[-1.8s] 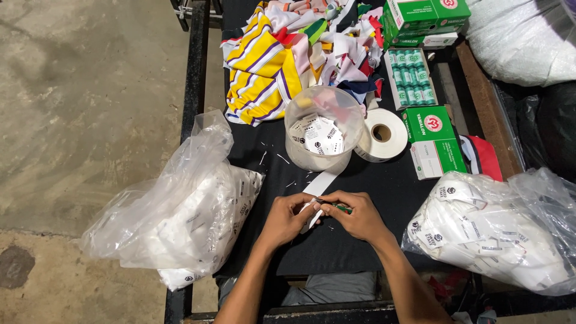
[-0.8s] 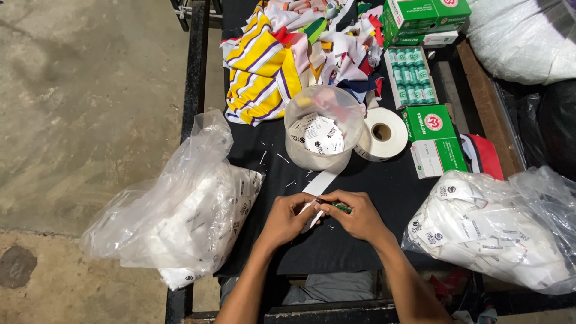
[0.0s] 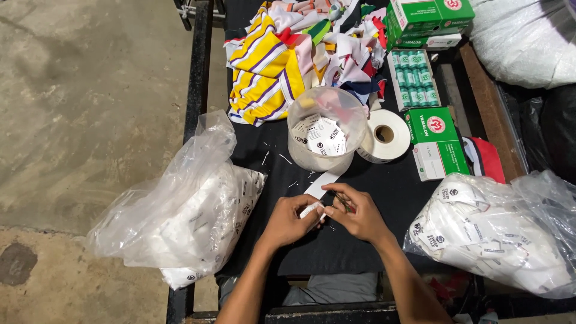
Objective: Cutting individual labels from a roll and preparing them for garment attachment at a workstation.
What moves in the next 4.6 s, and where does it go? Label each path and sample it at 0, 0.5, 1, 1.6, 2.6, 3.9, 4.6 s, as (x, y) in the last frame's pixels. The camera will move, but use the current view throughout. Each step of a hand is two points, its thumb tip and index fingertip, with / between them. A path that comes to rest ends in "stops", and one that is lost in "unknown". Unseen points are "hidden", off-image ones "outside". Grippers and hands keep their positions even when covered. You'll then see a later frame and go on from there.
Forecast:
left hand: (323, 209)/(327, 211) (320, 217)/(322, 220) (315, 216)/(318, 219) (317, 214)/(320, 220) (318, 213)/(319, 223) (320, 205)/(321, 204) (320, 206)/(325, 205)
right hand: (324, 210)/(322, 192) (326, 208)/(324, 210) (334, 199)/(333, 204) (323, 212)/(318, 212) (327, 205)/(333, 218) (332, 204)/(320, 199) (326, 206)/(316, 198)

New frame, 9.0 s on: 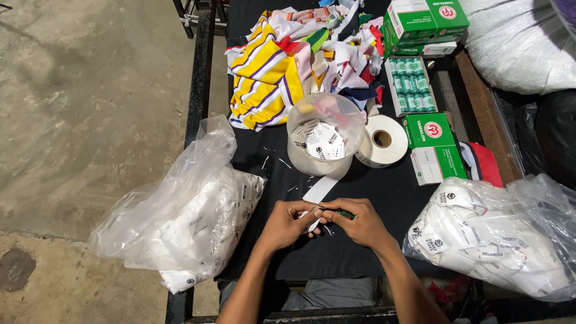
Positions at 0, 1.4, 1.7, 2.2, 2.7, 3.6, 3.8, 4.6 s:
green-handled thread snips: (340, 212) (340, 213) (339, 213) (343, 203) (345, 199) (352, 203) (355, 201) (344, 204)
white printed garment label: (312, 218) (314, 220) (314, 220) (313, 220) (312, 217) (319, 222) (318, 216) (304, 204)
left hand: (322, 213)/(327, 210) (320, 211)/(327, 213) (320, 211)/(325, 217) (318, 211)/(325, 215) (318, 211)/(325, 205) (325, 222)/(320, 211) (324, 215)/(317, 208) (315, 207)/(308, 200)
right hand: (325, 212)/(318, 204) (324, 213)/(317, 205) (324, 213)/(317, 206) (330, 203)/(324, 195) (333, 200)/(325, 197) (332, 199)/(329, 198) (337, 194)/(333, 204) (329, 205)/(321, 188)

